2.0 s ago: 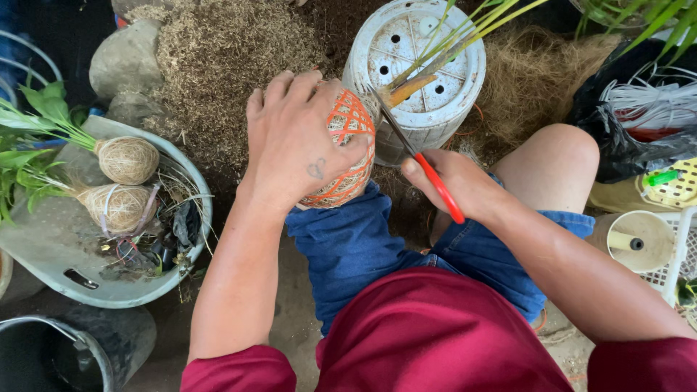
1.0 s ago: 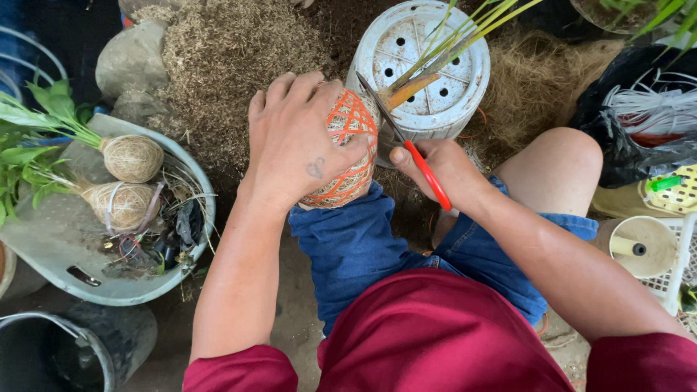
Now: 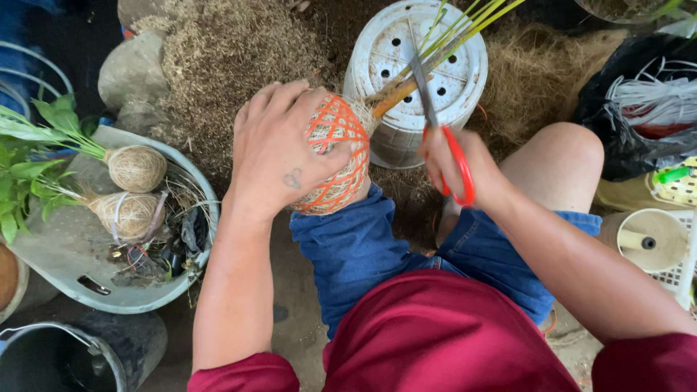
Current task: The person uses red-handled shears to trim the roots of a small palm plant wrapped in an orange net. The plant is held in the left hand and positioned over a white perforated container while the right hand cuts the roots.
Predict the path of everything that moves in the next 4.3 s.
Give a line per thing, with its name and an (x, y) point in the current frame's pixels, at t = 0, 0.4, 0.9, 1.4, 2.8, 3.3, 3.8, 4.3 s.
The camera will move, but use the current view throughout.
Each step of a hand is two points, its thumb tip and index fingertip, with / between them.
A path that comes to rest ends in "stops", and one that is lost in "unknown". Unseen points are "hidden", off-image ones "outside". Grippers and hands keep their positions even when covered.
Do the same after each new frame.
red-handled shears: (436, 125) (433, 177) (440, 185) (436, 178) (424, 171) (424, 166) (407, 154) (441, 115)
left hand: (345, 152)/(322, 91) (338, 153)/(315, 94) (348, 166)/(322, 107) (352, 170)/(324, 112) (349, 166)/(325, 107) (349, 167)/(324, 108) (349, 169)/(325, 109) (347, 173)/(322, 111)
right hand: (432, 133)/(426, 158) (441, 185)/(429, 207) (446, 189)/(436, 213) (438, 184)/(437, 210) (418, 187)/(432, 193) (416, 180)/(429, 187) (401, 170)/(412, 177) (407, 125)/(426, 128)

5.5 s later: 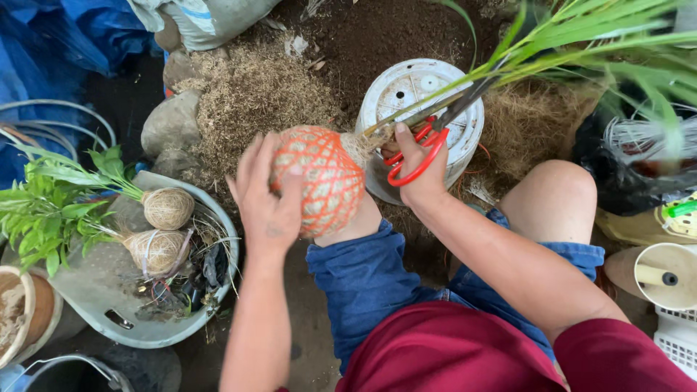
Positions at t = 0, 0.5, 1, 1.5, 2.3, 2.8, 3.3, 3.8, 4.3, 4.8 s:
small palm with orange-netted root ball: (311, 181) (314, 182) (309, 177) (324, 199) (311, 185) (310, 184) (311, 186) stops
red-handled shears: (440, 124) (444, 123) (447, 111) (434, 123) (412, 201) (412, 195) (414, 198) (401, 190) (393, 185) (398, 187)
left hand: (304, 178)/(275, 142) (264, 126)/(268, 113) (242, 149)/(280, 138) (322, 193)/(293, 145) (311, 163)/(303, 131) (313, 162)/(303, 132) (317, 166)/(306, 134) stops
right hand: (401, 127)/(402, 119) (402, 125)/(402, 123) (404, 116)/(405, 116) (395, 131)/(401, 132) (408, 209)/(406, 217) (408, 204)/(407, 217) (410, 204)/(411, 224) (391, 199)/(412, 215) (379, 200)/(410, 197) (387, 199)/(406, 207)

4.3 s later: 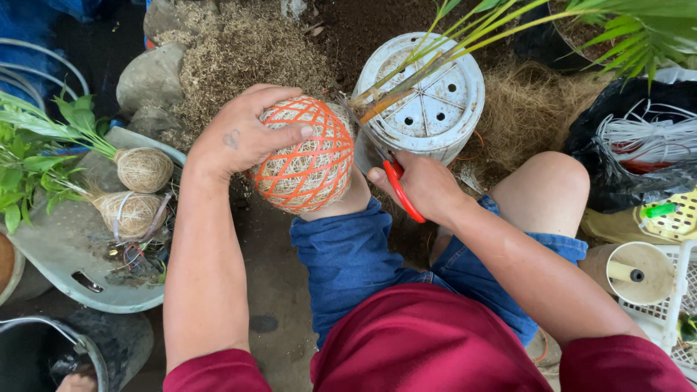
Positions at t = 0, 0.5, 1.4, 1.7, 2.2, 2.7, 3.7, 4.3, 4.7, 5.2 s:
small palm with orange-netted root ball: (302, 155) (304, 156) (303, 156) (305, 158) (304, 159) (307, 161) (307, 161) (317, 171) (322, 179) (323, 182)
red-handled shears: (386, 161) (391, 164) (370, 148) (370, 146) (404, 126) (416, 183) (398, 177) (396, 177) (390, 176) (427, 161)
left hand: (309, 136)/(298, 96) (311, 137)/(298, 95) (308, 141)/(298, 97) (310, 142)/(298, 96) (308, 143)/(297, 98) (310, 146)/(299, 98) (312, 150)/(300, 99) (334, 178)/(320, 119) (340, 193)/(320, 134) (341, 195)/(318, 137)
right hand: (371, 176)/(402, 176) (379, 175)/(397, 185) (354, 172)/(393, 165) (353, 172)/(392, 164) (393, 135)/(392, 160) (416, 192)/(411, 210) (389, 191)/(404, 199) (385, 191)/(405, 197) (375, 192)/(397, 195) (398, 171)/(403, 160)

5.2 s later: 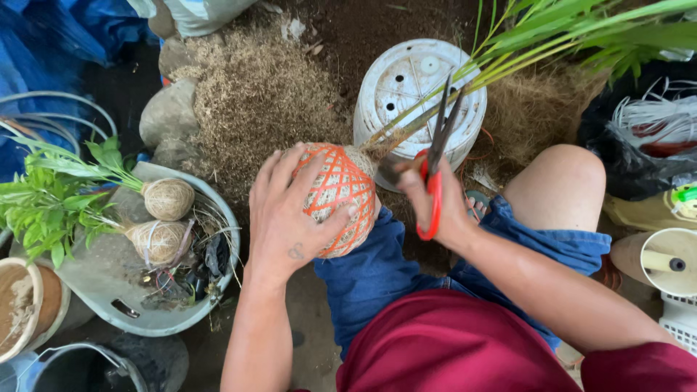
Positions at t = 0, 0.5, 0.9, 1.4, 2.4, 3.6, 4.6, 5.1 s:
small palm with orange-netted root ball: (328, 200) (324, 201) (319, 191) (316, 185) (320, 182) (323, 184) (328, 184) (329, 184)
red-handled shears: (431, 168) (410, 183) (397, 176) (412, 179) (420, 183) (423, 185) (416, 180) (405, 175)
left hand: (346, 211)/(319, 157) (265, 185)/(276, 159) (282, 209)/(257, 149) (337, 183)/(310, 125) (337, 176)/(311, 122) (341, 179)/(314, 122) (347, 179)/(318, 122) (350, 182)/(321, 124)
right hand: (403, 180)/(407, 169) (373, 207)/(386, 167) (372, 204)/(373, 164) (398, 201)/(396, 179) (414, 194)/(414, 193) (416, 196)/(416, 199) (405, 195)/(423, 189) (392, 196)/(425, 177)

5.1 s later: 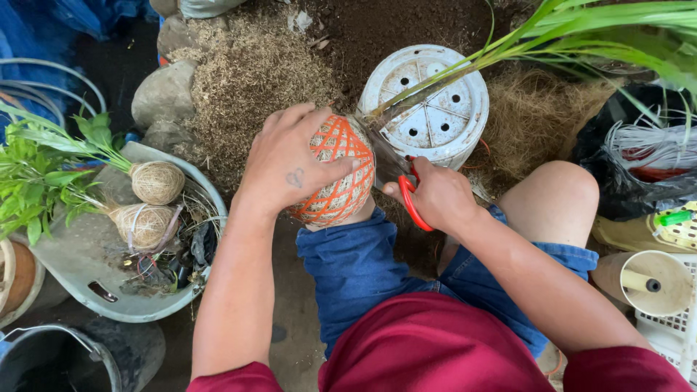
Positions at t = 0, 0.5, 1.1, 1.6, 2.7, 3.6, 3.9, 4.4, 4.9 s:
small palm with orange-netted root ball: (327, 171) (327, 171) (325, 170) (323, 170) (322, 172) (321, 171) (322, 170) (323, 172) (341, 205)
red-handled shears: (401, 171) (401, 169) (399, 159) (424, 187) (404, 175) (417, 165) (412, 189) (429, 158) (463, 134)
left hand: (349, 170)/(324, 110) (349, 171)/(325, 110) (348, 172)/(326, 111) (338, 168)/(319, 109) (339, 171)/(319, 112) (338, 172)/(317, 114) (338, 174)/(319, 113) (345, 178)/(322, 118) (303, 215)/(273, 174)
right hand: (387, 190)/(420, 175) (385, 194)/(420, 170) (385, 180)/(412, 174) (422, 199)/(414, 204) (387, 199)/(411, 158) (406, 179)/(403, 171) (401, 205)/(410, 191) (401, 167)/(415, 155) (420, 128)/(418, 129)

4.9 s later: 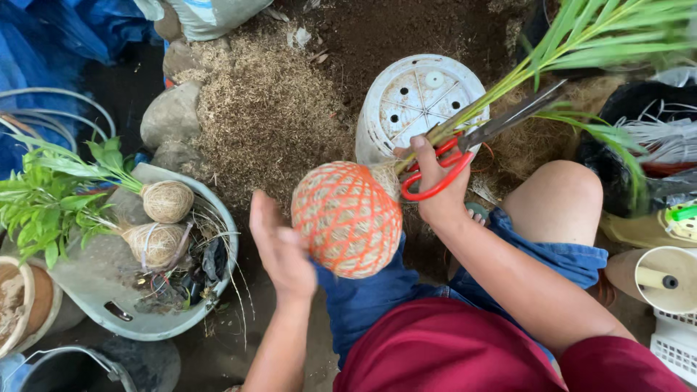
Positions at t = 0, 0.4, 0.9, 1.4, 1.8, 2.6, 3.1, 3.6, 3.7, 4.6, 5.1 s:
small palm with orange-netted root ball: (346, 219) (330, 203) (321, 197) (300, 171) (305, 172) (309, 177) (320, 195) (320, 197) (321, 202) (329, 206) (329, 207)
red-handled shears: (463, 144) (459, 133) (419, 118) (396, 184) (390, 179) (393, 183) (414, 204) (416, 206) (420, 208) (448, 223) (434, 220)
left hand: (308, 233)/(278, 194) (278, 220)/(274, 186) (351, 198)/(318, 140) (322, 149)/(313, 116) (324, 150)/(315, 117) (329, 159)/(314, 119) (358, 188)/(330, 138) (367, 195)/(337, 144) (368, 197)/(339, 147) (385, 215)/(358, 166) (385, 214)/(359, 167)
right hand: (420, 140)/(418, 140) (420, 130)/(408, 129) (388, 117)/(377, 120) (389, 195)/(385, 189) (382, 191)/(385, 189) (385, 192)/(389, 199) (402, 212)/(419, 223) (405, 220)/(423, 222) (408, 220)/(425, 228) (446, 225)/(452, 256) (421, 233)/(445, 238)

